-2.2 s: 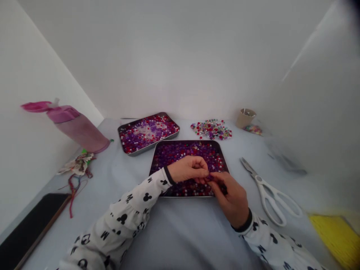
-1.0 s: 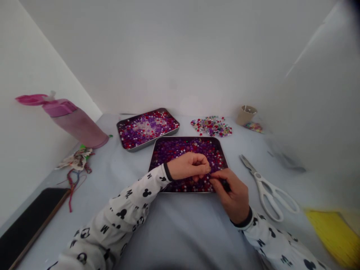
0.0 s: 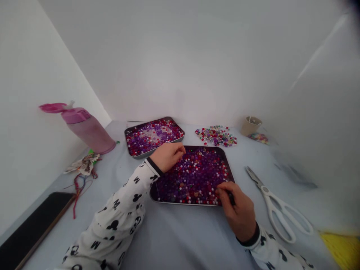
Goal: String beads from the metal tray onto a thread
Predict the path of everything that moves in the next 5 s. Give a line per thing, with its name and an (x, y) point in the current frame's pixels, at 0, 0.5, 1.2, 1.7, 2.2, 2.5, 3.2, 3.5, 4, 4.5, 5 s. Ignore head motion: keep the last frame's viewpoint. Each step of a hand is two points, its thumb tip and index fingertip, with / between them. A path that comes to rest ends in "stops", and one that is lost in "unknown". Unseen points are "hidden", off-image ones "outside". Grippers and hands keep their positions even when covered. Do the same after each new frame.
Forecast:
small bead: hidden hidden hidden hidden hidden hidden hidden (203, 176) (216, 177) (218, 179) (218, 181)
left hand: (182, 153)/(186, 156) (186, 167)/(193, 171) (190, 178)/(191, 171) (198, 174)/(200, 169) (204, 170)/(213, 168) (197, 161)/(207, 158) (186, 178)/(187, 177) (200, 177)/(203, 178) (218, 176)/(215, 175) (220, 181)/(217, 178) (220, 182)/(217, 179)

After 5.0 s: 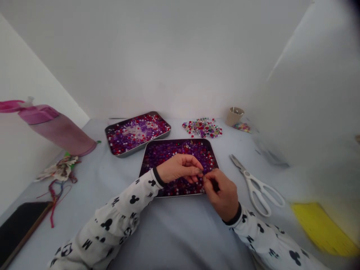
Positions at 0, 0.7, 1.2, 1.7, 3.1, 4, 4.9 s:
left hand: (203, 172)/(201, 170) (204, 175)/(202, 173) (203, 174)/(201, 177) (200, 173)/(197, 177) (175, 154)/(186, 143) (166, 157)/(175, 161) (194, 160)/(195, 158)
right hand: (208, 180)/(205, 184) (206, 179)/(203, 179) (204, 181)/(203, 176) (205, 182)/(203, 179) (203, 181)/(201, 182) (204, 182)/(201, 183) (205, 179)/(201, 179)

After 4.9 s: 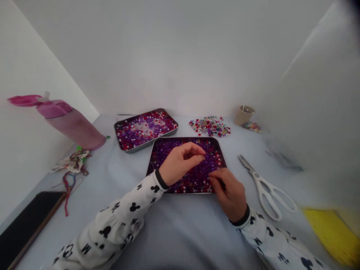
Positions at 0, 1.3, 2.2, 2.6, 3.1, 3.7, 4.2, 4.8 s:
thin clear beading thread: (209, 175) (210, 174) (207, 175) (208, 176) (192, 184) (190, 181) (189, 179) (203, 177)
small bead: (204, 157) (208, 172) (207, 172) (208, 174) hidden hidden hidden hidden
left hand: (203, 158)/(204, 156) (208, 174)/(207, 171) (206, 170)/(203, 177) (208, 174)/(203, 180) (171, 187)/(165, 190) (161, 180)/(162, 185) (162, 182)/(160, 186) (166, 178)/(168, 179)
right hand: (213, 178)/(209, 178) (214, 178)/(211, 181) (213, 181)/(209, 176) (212, 181)/(206, 179) (216, 178)/(213, 177) (224, 176)/(222, 173) (217, 178)/(215, 176) (216, 178)/(214, 176)

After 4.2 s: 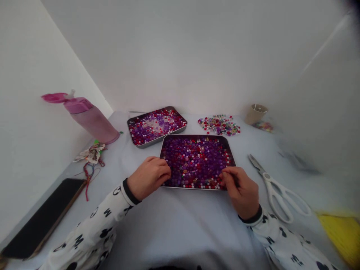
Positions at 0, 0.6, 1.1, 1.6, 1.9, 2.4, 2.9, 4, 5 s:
thin clear beading thread: (197, 175) (211, 174) (219, 173) stops
left hand: (171, 175)/(169, 180) (176, 172)/(178, 173) (172, 168)/(175, 156) (188, 165)/(191, 155) (202, 162)/(207, 151) (183, 143)/(190, 140) (178, 143)/(184, 140) (182, 143)/(189, 141) (207, 170)/(214, 162)

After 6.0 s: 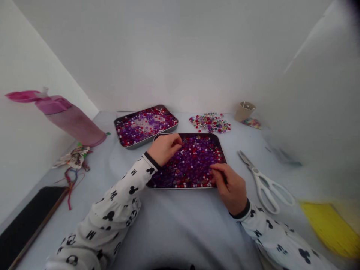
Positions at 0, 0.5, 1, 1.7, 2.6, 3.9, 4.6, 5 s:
small purple bead: (182, 145) (209, 165) (208, 167) (209, 169) (210, 168) hidden hidden hidden
left hand: (180, 146)/(182, 146) (209, 164)/(208, 164) (210, 168)/(207, 166) (211, 171)/(208, 167) (210, 170)/(209, 169) (175, 132)/(176, 135) (163, 153)/(165, 151) (171, 156)/(174, 152)
right hand: (216, 173)/(211, 169) (215, 172)/(209, 172) (215, 174)/(210, 177) (213, 174)/(210, 179) (212, 173)/(210, 168) (214, 174)/(211, 173) (214, 175)/(212, 174) (216, 173)/(214, 171)

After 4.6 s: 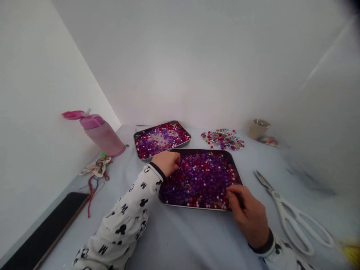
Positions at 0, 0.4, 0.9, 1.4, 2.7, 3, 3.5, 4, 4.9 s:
thin clear beading thread: (227, 190) (229, 188) (229, 187) (229, 187) (226, 191) (225, 190) (224, 189) (225, 189) (206, 196)
small purple bead: hidden hidden hidden (203, 167) (222, 182) (222, 185) (222, 185) (221, 181) hidden
left hand: (177, 166)/(179, 165) (184, 170)/(188, 166) (196, 167)/(198, 166) (203, 168)/(204, 167) (223, 184)/(221, 182) (223, 186)/(222, 185) (224, 184)/(220, 186) (223, 183)/(218, 184) (183, 199)/(178, 201)

